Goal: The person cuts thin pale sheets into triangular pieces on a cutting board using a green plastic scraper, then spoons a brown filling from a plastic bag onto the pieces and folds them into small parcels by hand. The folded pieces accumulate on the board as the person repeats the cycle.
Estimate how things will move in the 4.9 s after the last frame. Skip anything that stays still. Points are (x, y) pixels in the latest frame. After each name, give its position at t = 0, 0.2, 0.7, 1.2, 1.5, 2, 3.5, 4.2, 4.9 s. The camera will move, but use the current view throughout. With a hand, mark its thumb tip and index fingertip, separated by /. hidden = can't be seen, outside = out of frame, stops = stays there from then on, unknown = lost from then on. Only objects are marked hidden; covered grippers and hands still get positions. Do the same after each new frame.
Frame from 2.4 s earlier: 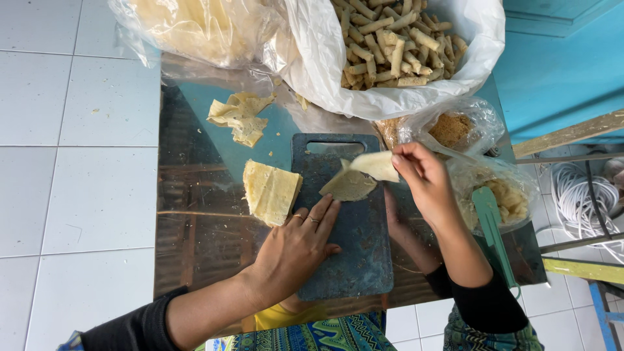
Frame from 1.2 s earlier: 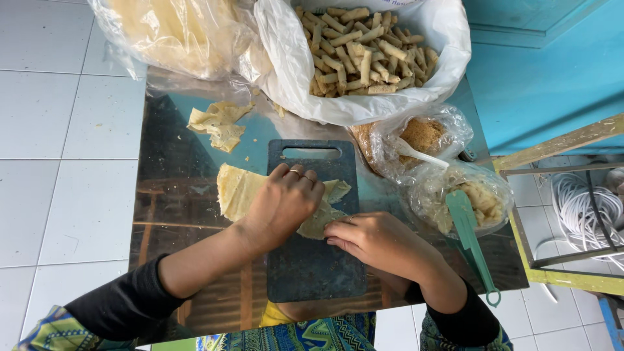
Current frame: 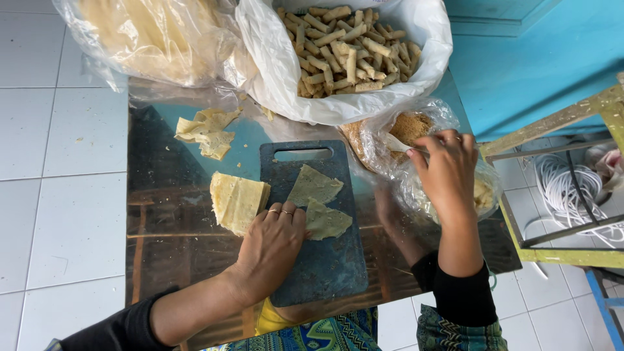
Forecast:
white plastic spoon: (399, 145) (396, 145) (405, 143) (419, 144) (344, 203) (329, 219) (338, 222) (432, 144) (413, 159)
left hand: (306, 233)/(297, 221) (312, 231)/(300, 223) (289, 232)/(295, 216) (309, 240)/(303, 216) (323, 244)/(307, 207) (327, 241)/(309, 207) (291, 240)/(304, 210) (302, 237)/(314, 210) (302, 237)/(313, 219)
right hand: (410, 151)/(419, 143) (407, 150)/(410, 147) (421, 141)/(419, 139) (445, 146)/(442, 142) (369, 195)/(366, 192) (363, 225)/(355, 215) (368, 216)/(363, 212) (463, 155)/(458, 153) (348, 236)/(358, 221)

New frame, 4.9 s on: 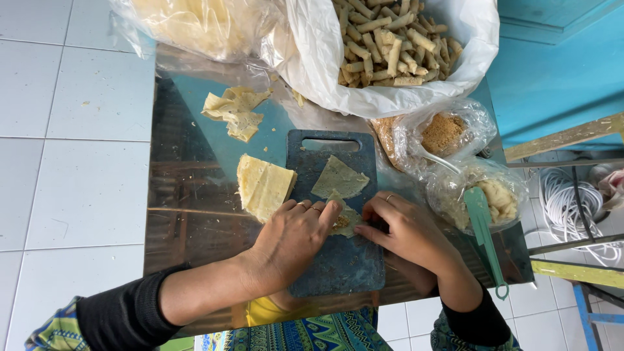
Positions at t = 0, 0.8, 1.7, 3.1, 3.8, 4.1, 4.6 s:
thin pale triangular wrapper: (344, 220) (339, 220) (339, 214) (340, 215) (337, 211) (335, 209) (339, 201)
left hand: (315, 228)/(328, 211) (314, 239)/(329, 216) (316, 229)/(329, 208) (315, 224)/(319, 216) (310, 224)/(318, 211) (322, 210)/(317, 206) (316, 215)/(321, 202)
right hand: (359, 230)/(372, 217) (355, 238)/(349, 228) (336, 238)/(335, 226) (346, 218)/(351, 212) (343, 215)/(348, 207) (344, 212)/(348, 204) (349, 205)/(348, 194)

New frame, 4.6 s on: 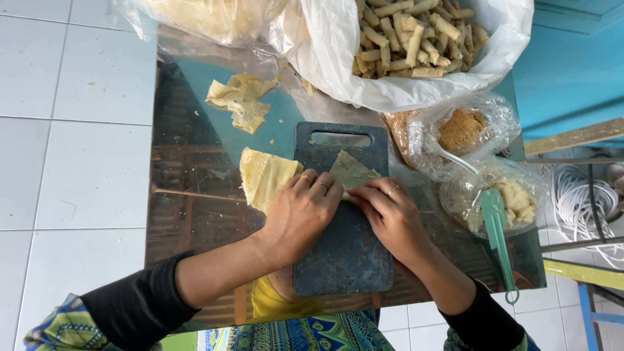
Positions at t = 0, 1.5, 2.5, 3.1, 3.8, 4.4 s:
white plastic spoon: (454, 160) (442, 156) (446, 139) (363, 201) (460, 140) (460, 140)
thin pale triangular wrapper: (350, 171) (350, 171) (342, 197) (357, 196) (362, 198) (356, 193)
left hand: (322, 209)/(328, 196) (331, 186)/(320, 180) (321, 197)/(323, 178) (334, 204)/(337, 182) (340, 210)/(347, 187) (330, 212)/(347, 189)
right hand: (356, 200)/(356, 189) (443, 154)/(453, 150) (472, 148)/(474, 145) (389, 213)/(392, 206) (389, 200)/(408, 191) (359, 221)/(363, 204)

